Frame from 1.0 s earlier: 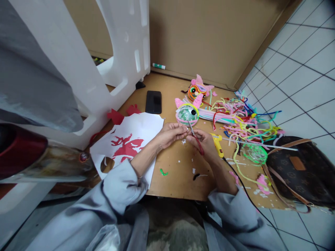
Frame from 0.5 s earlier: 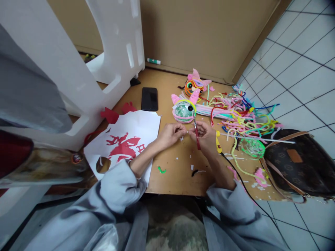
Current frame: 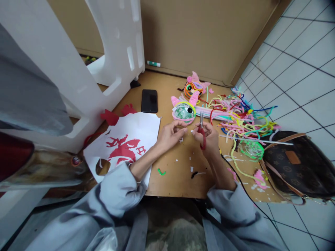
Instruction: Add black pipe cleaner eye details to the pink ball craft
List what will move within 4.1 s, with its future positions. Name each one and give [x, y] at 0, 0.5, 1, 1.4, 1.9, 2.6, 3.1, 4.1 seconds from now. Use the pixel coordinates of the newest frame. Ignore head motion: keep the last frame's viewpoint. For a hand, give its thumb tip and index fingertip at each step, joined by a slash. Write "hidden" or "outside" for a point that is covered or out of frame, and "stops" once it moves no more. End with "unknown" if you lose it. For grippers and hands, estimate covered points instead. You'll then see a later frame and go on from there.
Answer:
red-handled scissors: [202, 130] [202, 131] [202, 131] [203, 130] [203, 131] [189, 137] stops
tiny white craft piece: [192, 131] [191, 131] [190, 132] [191, 131] [191, 131] [182, 120] [182, 123] [182, 124]
left hand: [188, 131]/[187, 129] [192, 132]/[188, 134] [189, 134]/[186, 136] [192, 131]/[189, 134] [193, 132]/[190, 136] [183, 121]/[181, 126] [183, 127]/[182, 130] [182, 127]/[182, 128]
right hand: [190, 132]/[195, 126] [190, 131]/[196, 126] [191, 133]/[196, 126] [191, 133]/[197, 126] [191, 132]/[198, 127] [180, 137]/[181, 136] [180, 138]/[180, 136] [178, 139]/[181, 137]

